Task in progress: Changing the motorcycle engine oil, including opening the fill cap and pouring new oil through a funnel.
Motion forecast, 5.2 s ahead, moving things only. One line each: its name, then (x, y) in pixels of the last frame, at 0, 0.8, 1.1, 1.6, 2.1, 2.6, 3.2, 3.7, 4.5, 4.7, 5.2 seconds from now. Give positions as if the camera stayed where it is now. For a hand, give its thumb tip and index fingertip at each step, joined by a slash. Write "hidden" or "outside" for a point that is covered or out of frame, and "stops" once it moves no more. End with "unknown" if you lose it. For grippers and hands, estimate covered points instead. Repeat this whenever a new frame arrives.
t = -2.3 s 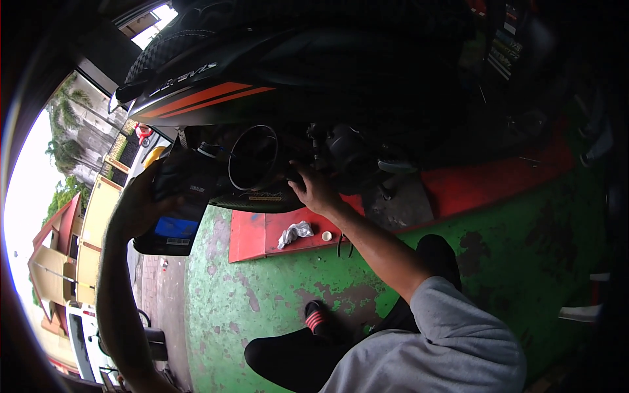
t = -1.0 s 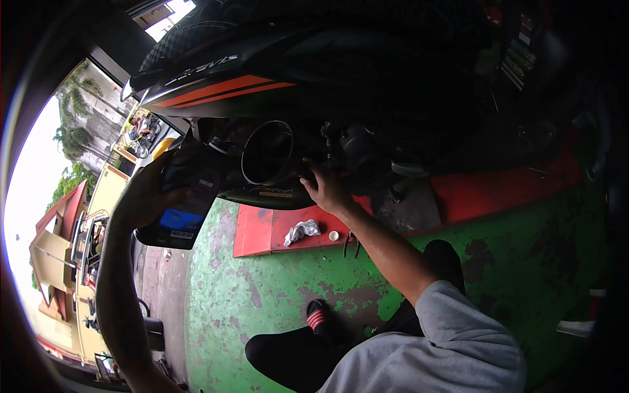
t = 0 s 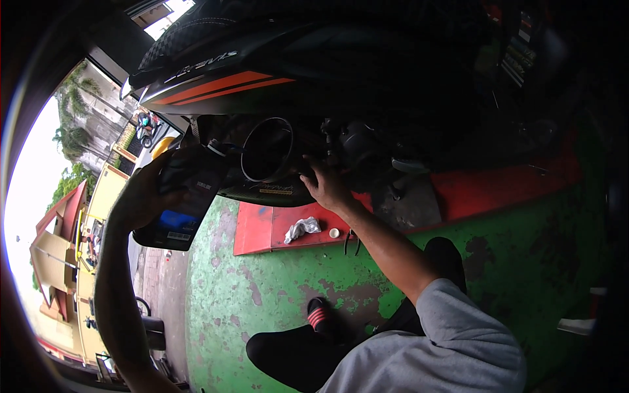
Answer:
black engine oil bottle: (181, 198) (182, 195) (184, 196) (182, 191) (181, 191) (183, 189) (188, 189) stops
left hand: (185, 197)/(179, 151) (183, 194)/(178, 150) (188, 201)/(183, 154) (186, 197)/(183, 151) (188, 196)/(183, 149) (189, 194)/(183, 146) (189, 192)/(186, 147) (192, 193)/(187, 146) (192, 197)/(188, 150) (193, 196)/(190, 149) (193, 196)/(192, 145)

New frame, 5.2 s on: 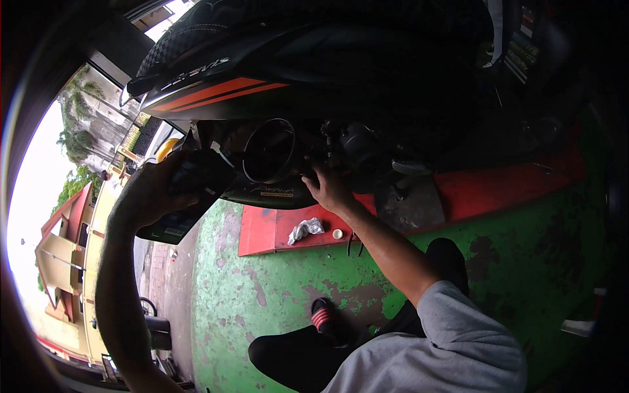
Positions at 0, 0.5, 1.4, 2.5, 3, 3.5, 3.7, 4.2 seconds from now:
black engine oil bottle: (189, 195) (195, 198) (235, 204) (263, 231) (274, 231) (270, 235) stops
left hand: (192, 202)/(189, 152) (197, 202)/(189, 158) (231, 205)/(209, 178) (258, 241)/(253, 224) (261, 234)/(263, 217) (251, 235)/(250, 216) (248, 243)/(248, 221) (259, 236)/(261, 217)

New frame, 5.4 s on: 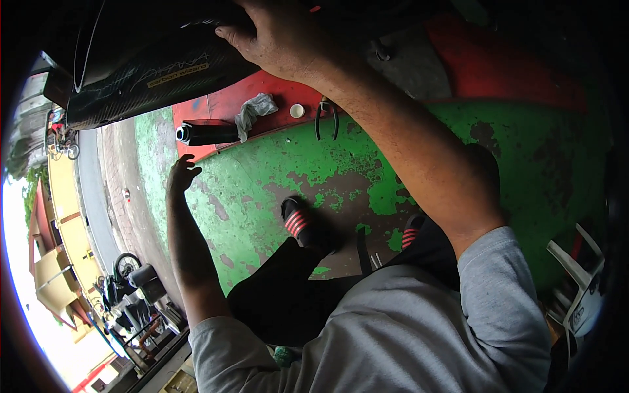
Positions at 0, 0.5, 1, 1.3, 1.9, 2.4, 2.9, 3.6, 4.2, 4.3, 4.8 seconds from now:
black engine oil bottle: (207, 134) (207, 134) (205, 127) (211, 122) (223, 100) (223, 100) (223, 100) (136, 166) (77, 105) stops
left hand: (202, 171)/(194, 156) (257, 189)/(250, 183) (209, 115)/(181, 119) (207, 124)/(188, 100) (271, 200)/(275, 197) (288, 204)/(290, 203) (231, 127)/(194, 139) (143, 191)/(94, 180) (80, 137)/(39, 91) (80, 133)/(40, 85) (77, 125)/(47, 72)
right hand: (221, 23)/outside (223, 23)/outside (245, 10)/outside outside outside outside outside (259, 24)/(261, 9) (243, 29)/outside stops

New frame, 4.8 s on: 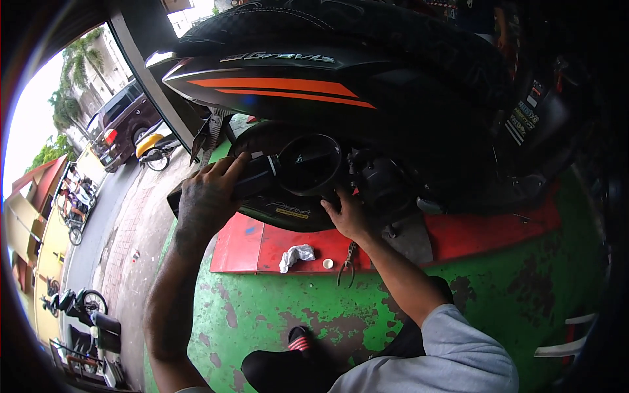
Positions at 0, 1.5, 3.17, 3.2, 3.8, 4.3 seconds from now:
black engine oil bottle: (231, 182) (242, 185) (266, 242) stops
left hand: (239, 198)/(245, 153) (249, 207)/(244, 159) (273, 250)/(247, 244) (271, 253)/(244, 248) (303, 332)/(301, 331) (301, 332)/(299, 331)
right hand: (323, 203)/(329, 183) (323, 203)/(329, 182) (348, 196)/(351, 175) (348, 195)/(351, 174) (347, 185)/(352, 165) (349, 187)/(353, 167)

